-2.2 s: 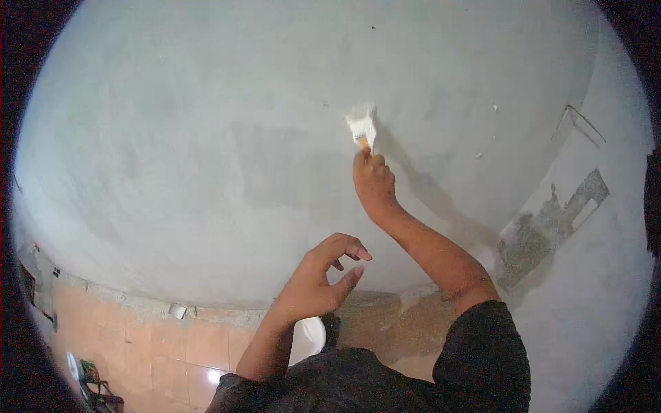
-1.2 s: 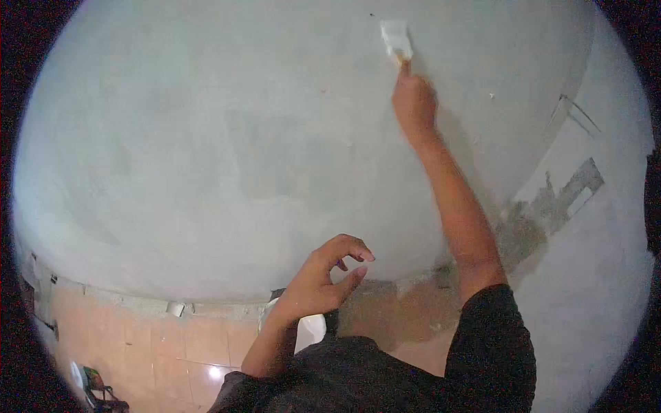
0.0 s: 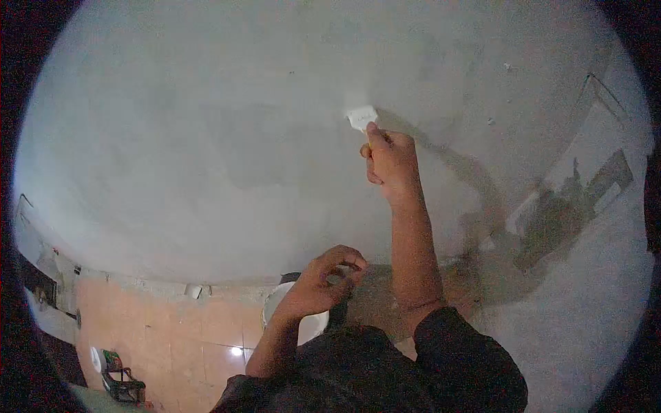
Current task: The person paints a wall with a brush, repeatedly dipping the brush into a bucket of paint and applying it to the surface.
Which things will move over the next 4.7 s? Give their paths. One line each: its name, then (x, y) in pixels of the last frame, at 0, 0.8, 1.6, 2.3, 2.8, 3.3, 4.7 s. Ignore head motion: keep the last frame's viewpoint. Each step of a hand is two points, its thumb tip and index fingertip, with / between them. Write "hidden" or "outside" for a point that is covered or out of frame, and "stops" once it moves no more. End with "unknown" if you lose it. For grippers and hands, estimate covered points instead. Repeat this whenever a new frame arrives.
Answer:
paint brush with yellow handle: (365, 124) (361, 228) (358, 184) (392, 71) (358, 184) (340, 152) (332, 110)
left hand: (355, 278)/(364, 267) (367, 273)/(371, 261) (377, 267)/(383, 257) (384, 268)/(390, 257) (370, 271)/(381, 258) (351, 282)/(357, 269) (326, 281)/(331, 270)
right hand: (371, 125)/(364, 142) (363, 231)/(357, 244) (356, 196)/(355, 204) (402, 73)/(388, 98) (355, 200)/(360, 199) (349, 138)/(350, 149) (347, 92)/(342, 109)

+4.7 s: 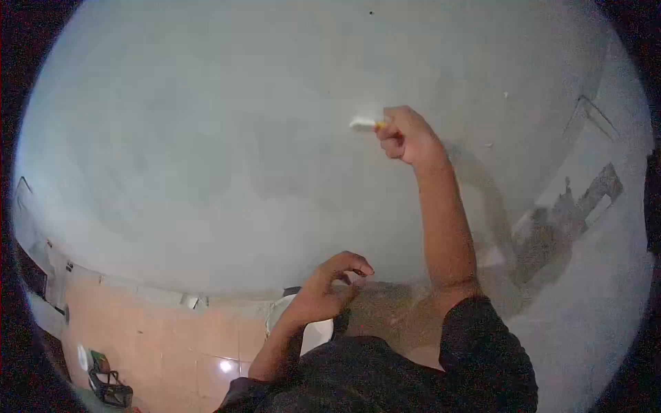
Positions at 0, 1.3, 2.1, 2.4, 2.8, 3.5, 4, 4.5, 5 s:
paint brush with yellow handle: (370, 125) (366, 237) (376, 217) (369, 245) (405, 183) (376, 253) (404, 144) (368, 222) (402, 147)
left hand: (362, 283)/(369, 272) (376, 282)/(382, 274) (405, 275)/(410, 264) (406, 278)/(411, 269) (411, 286)/(418, 277) (406, 284)/(415, 273) (406, 276)/(411, 266) (395, 280)/(404, 271) (406, 277)/(413, 268)
right hand: (384, 110)/(379, 125) (364, 239)/(362, 252) (379, 225)/(376, 232) (367, 254)/(369, 262) (412, 179)/(407, 198) (376, 256)/(375, 264) (409, 150)/(405, 172) (369, 233)/(369, 238) (408, 147)/(402, 167)

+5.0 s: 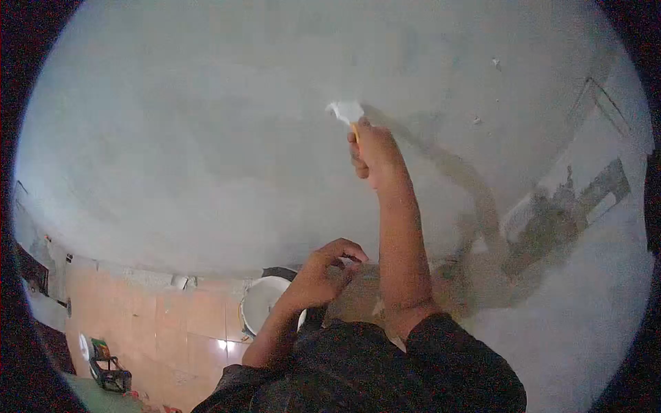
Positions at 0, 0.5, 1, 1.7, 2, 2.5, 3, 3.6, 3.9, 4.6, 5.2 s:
paint brush with yellow handle: (351, 118) (343, 173) (351, 109) (335, 87) (338, 109) outside (329, 161) (373, 161) (370, 151) (380, 171) (382, 180)
left hand: (355, 268)/(362, 258) (365, 270)/(373, 259) (352, 262)/(360, 253) (303, 255)/(314, 243) (277, 259)/(286, 248) (264, 258)/(271, 248) (284, 276)/(292, 266) (331, 282)/(335, 276) (361, 282)/(365, 275) (369, 286)/(374, 278) (383, 290)/(390, 281)
right hand: (360, 118)/(351, 141) (343, 189)/(345, 195) (361, 106)/(360, 121) (355, 123)/(352, 94) (359, 121)/(358, 119) outside (336, 190)/(336, 172) (380, 158)/(378, 170) (378, 164)/(370, 178) (387, 169)/(382, 188) (384, 191)/(379, 210)

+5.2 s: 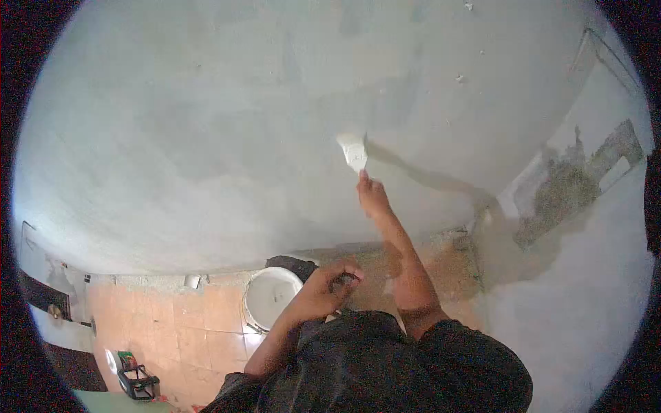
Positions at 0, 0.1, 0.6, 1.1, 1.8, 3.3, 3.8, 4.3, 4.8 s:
paint brush with yellow handle: (357, 160) (356, 181) (362, 102) outside (348, 60) outside outside (323, 197) (308, 272)
left hand: (353, 285)/(360, 275) (352, 284)/(358, 274) (335, 259)/(343, 250) (338, 232)/(354, 219) (299, 243)/(309, 230) (204, 181)/(208, 161) (272, 206)/(278, 186) (310, 275)/(316, 264) (287, 296)/(288, 293)
right hand: (360, 172)/(359, 193) (358, 191)/(360, 208) (374, 102)/(369, 130) outside/(366, 2) (366, 75)/(387, 98) outside outside (337, 205)/(342, 204) (312, 278)/(318, 285)

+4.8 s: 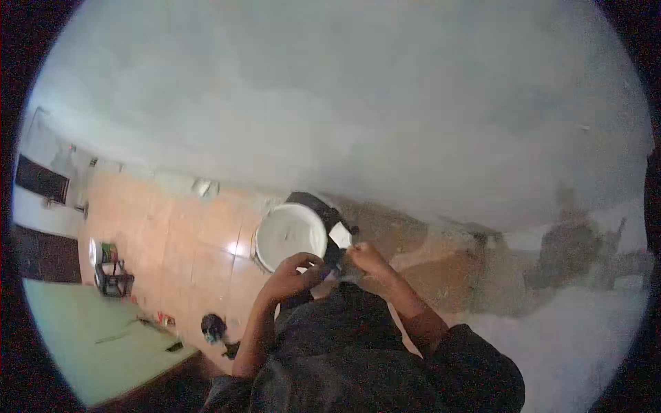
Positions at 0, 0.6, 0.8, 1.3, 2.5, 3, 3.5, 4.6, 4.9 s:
paint brush with yellow handle: (344, 240) (312, 246) (306, 252) (306, 236) (303, 234) (294, 238) (288, 250) (293, 240) (300, 236)
left hand: (318, 269)/(319, 263) (284, 277)/(288, 273) (272, 278)/(276, 273) (251, 282)/(257, 278) (248, 276)/(251, 273) (246, 275)/(249, 273) (240, 269)/(245, 266) (275, 277)/(282, 258) (296, 264)/(303, 255)
right hand: (347, 248)/(350, 258) (312, 250)/(315, 261) (304, 252)/(304, 256) (301, 250)/(303, 252) (300, 238)/(299, 240) (299, 244)/(298, 242) (303, 253)/(298, 250) (295, 269)/(301, 253) (293, 263)/(306, 252)

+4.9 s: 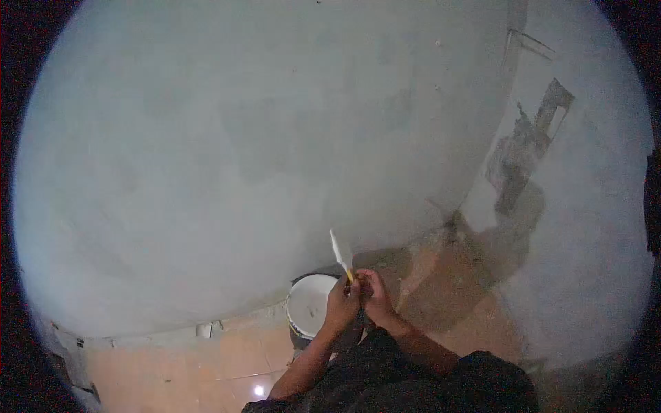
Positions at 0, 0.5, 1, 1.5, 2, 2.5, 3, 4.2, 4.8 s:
paint brush with yellow handle: (344, 261) (332, 225) (306, 173) (322, 209) (321, 154) (316, 184) (332, 195) (325, 182) (336, 125)
left hand: (358, 280)/(356, 275) (340, 243)/(345, 243) (310, 184)/(317, 193) (331, 220)/(334, 225) (320, 162)/(329, 172) (325, 197)/(329, 200) (341, 203)/(345, 208) (332, 191)/(337, 197) (344, 137)/(349, 148)
right hand: (353, 287)/(356, 274) (367, 251)/(367, 237) (368, 228)/(365, 224) (365, 225)/(361, 224) (370, 211)/(365, 212) (371, 217)/(368, 218) (369, 221)/(366, 220) (366, 221)/(362, 222) (367, 216)/(362, 217)

